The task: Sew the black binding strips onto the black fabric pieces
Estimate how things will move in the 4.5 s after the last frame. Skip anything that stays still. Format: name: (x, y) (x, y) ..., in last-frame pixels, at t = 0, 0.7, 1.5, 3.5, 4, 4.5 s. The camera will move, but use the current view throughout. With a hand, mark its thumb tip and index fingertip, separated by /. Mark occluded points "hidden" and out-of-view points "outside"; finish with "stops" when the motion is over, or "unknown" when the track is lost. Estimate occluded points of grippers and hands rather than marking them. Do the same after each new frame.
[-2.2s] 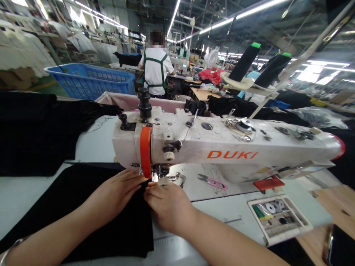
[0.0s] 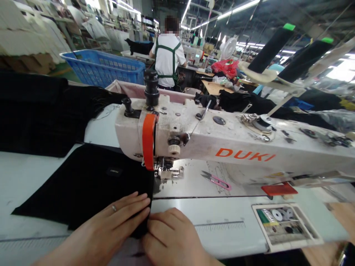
black fabric piece with binding: (97, 188) (101, 179) (101, 180) (98, 140) (104, 176) (111, 218)
right hand: (141, 236)/(145, 241) (145, 231)/(146, 235) (148, 235)/(146, 236) (162, 181)/(157, 183) (168, 178)/(166, 179) (155, 195)/(149, 194)

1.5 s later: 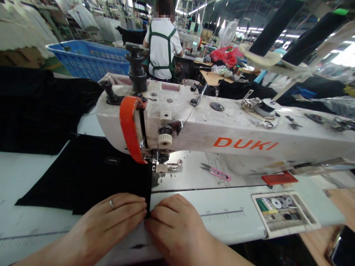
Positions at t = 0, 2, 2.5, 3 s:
black fabric piece with binding: (97, 176) (90, 135) (99, 172) (110, 212)
right hand: (148, 227)/(146, 229) (160, 174)/(155, 176) (167, 172)/(165, 172) (154, 188)/(147, 187)

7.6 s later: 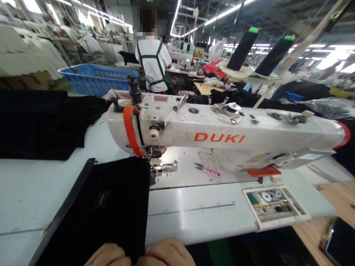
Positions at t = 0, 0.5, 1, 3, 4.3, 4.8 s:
black fabric piece with binding: hidden hidden (107, 174) (88, 206) (89, 199) (91, 177)

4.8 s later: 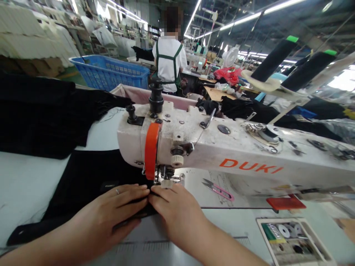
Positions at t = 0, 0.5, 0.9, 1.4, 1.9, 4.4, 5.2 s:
black fabric piece with binding: (89, 185) (94, 167) (93, 168) (97, 163) (98, 156) hidden hidden
left hand: (137, 214)/(150, 202) (139, 195)/(150, 187) (142, 195)/(149, 192) (146, 188)/(152, 190) (144, 178)/(150, 181) unknown
right hand: (156, 207)/(148, 200) (166, 194)/(156, 190) (160, 190)/(163, 196) (158, 194)/(155, 198) (163, 186)/(158, 193) (155, 210)/(140, 213) (135, 228)/(130, 215)

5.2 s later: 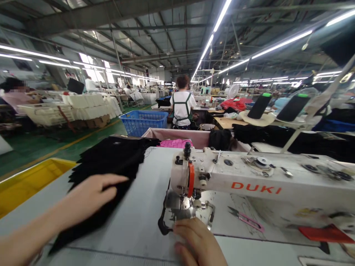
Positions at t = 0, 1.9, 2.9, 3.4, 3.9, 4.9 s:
black fabric piece with binding: (97, 199) outside outside outside (142, 226) (144, 218)
left hand: (114, 193)/(124, 184) (139, 252)/(140, 238) unknown
right hand: (177, 247)/(171, 234) outside outside/(162, 257) outside/(149, 255) (182, 223)/(180, 225) (183, 229)/(178, 228)

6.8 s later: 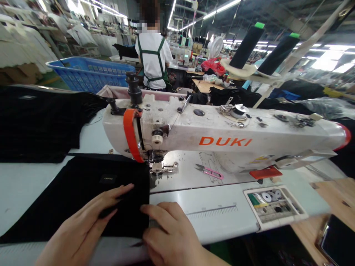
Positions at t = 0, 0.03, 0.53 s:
left hand: (112, 212)/(127, 192) (112, 217)/(131, 196) (121, 234)/(148, 216)
right hand: (142, 235)/(145, 240) (142, 235)/(145, 240) (143, 238)/(137, 248)

